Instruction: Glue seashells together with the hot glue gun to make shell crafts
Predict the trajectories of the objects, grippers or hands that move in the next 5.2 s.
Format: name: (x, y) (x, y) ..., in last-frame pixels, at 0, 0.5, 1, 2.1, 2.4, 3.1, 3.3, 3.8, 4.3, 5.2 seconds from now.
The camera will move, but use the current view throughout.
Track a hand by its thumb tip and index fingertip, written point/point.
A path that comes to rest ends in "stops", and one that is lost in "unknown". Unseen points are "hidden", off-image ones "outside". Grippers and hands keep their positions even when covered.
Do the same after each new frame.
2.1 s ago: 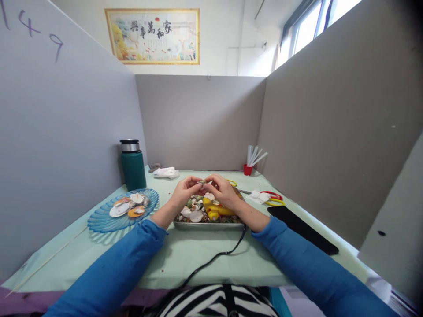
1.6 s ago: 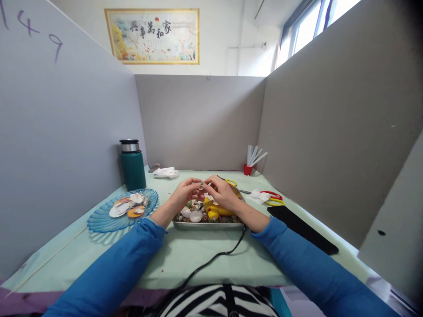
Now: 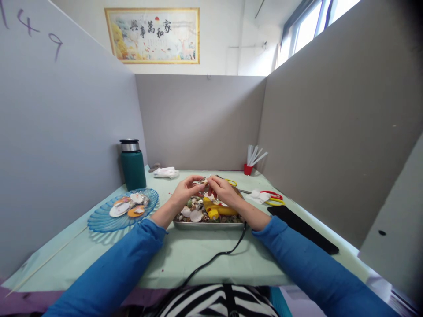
yellow hot glue gun: (217, 209) (217, 209) (214, 207) (219, 174) (216, 179) (216, 179) stops
small seashell craft piece: (205, 182) (198, 180) (194, 180) (194, 177) stops
left hand: (204, 186)/(204, 180) (202, 182)/(197, 178) (200, 183)/(194, 178) (195, 179)/(191, 174) stops
right hand: (208, 179)/(206, 187) (211, 192)/(213, 196) (221, 214)/(220, 207) (216, 184)/(216, 183) (214, 189)/(215, 188) stops

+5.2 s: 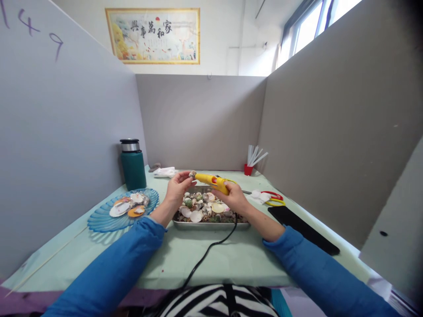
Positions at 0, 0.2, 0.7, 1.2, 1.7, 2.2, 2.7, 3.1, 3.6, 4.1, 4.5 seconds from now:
yellow hot glue gun: (214, 180) (214, 180) (215, 179) (215, 196) (214, 202) stops
small seashell craft piece: (192, 175) (193, 176) (192, 175) (193, 176) (202, 181) (208, 185) stops
left hand: (195, 177)/(191, 174) (196, 178)/(192, 174) (194, 177)/(190, 174) (195, 177)/(193, 174) (203, 184)/(203, 179) (209, 190)/(208, 184) (210, 191)/(210, 186) (210, 192)/(209, 187) (211, 190)/(209, 185) stops
right hand: (212, 191)/(215, 190) (213, 191)/(214, 188) (213, 191)/(214, 189) (216, 203)/(215, 195) (212, 193)/(213, 193) (211, 191)/(212, 195) (212, 192)/(214, 198) (212, 193)/(215, 200) (212, 191)/(214, 198) (210, 192)/(211, 182) (211, 194)/(208, 183)

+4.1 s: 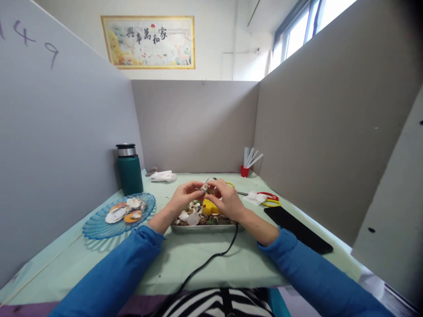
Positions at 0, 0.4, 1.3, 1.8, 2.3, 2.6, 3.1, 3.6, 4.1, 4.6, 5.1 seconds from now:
right hand: (207, 196)/(208, 186) (207, 198)/(204, 188) (208, 192)/(207, 190) (208, 194)/(208, 192) (209, 197)/(208, 193) (208, 199)/(208, 195) (208, 200)/(207, 197) (209, 198)/(206, 193) (208, 196)/(207, 192) (209, 198)/(205, 193) (210, 191)/(209, 188)

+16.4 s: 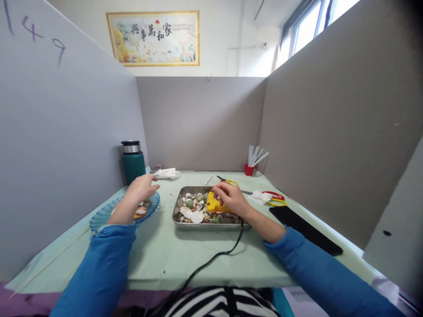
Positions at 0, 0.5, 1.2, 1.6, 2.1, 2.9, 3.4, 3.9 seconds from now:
yellow hot glue gun: (215, 204) (215, 204) (222, 182) (223, 182) (223, 178) (226, 176) (228, 173) (232, 170)
small seashell craft piece: (171, 190) (146, 203) stops
left hand: (162, 185)/(161, 181) (187, 204)/(194, 200) (188, 197)/(192, 194) (199, 199)/(203, 196) unknown
right hand: (215, 189)/(214, 195) (219, 204)/(220, 198) (220, 189)/(219, 182) (220, 189)/(220, 184) (221, 185)/(220, 179) (224, 182)/(223, 177) (226, 179)/(226, 178) (228, 176)/(228, 174)

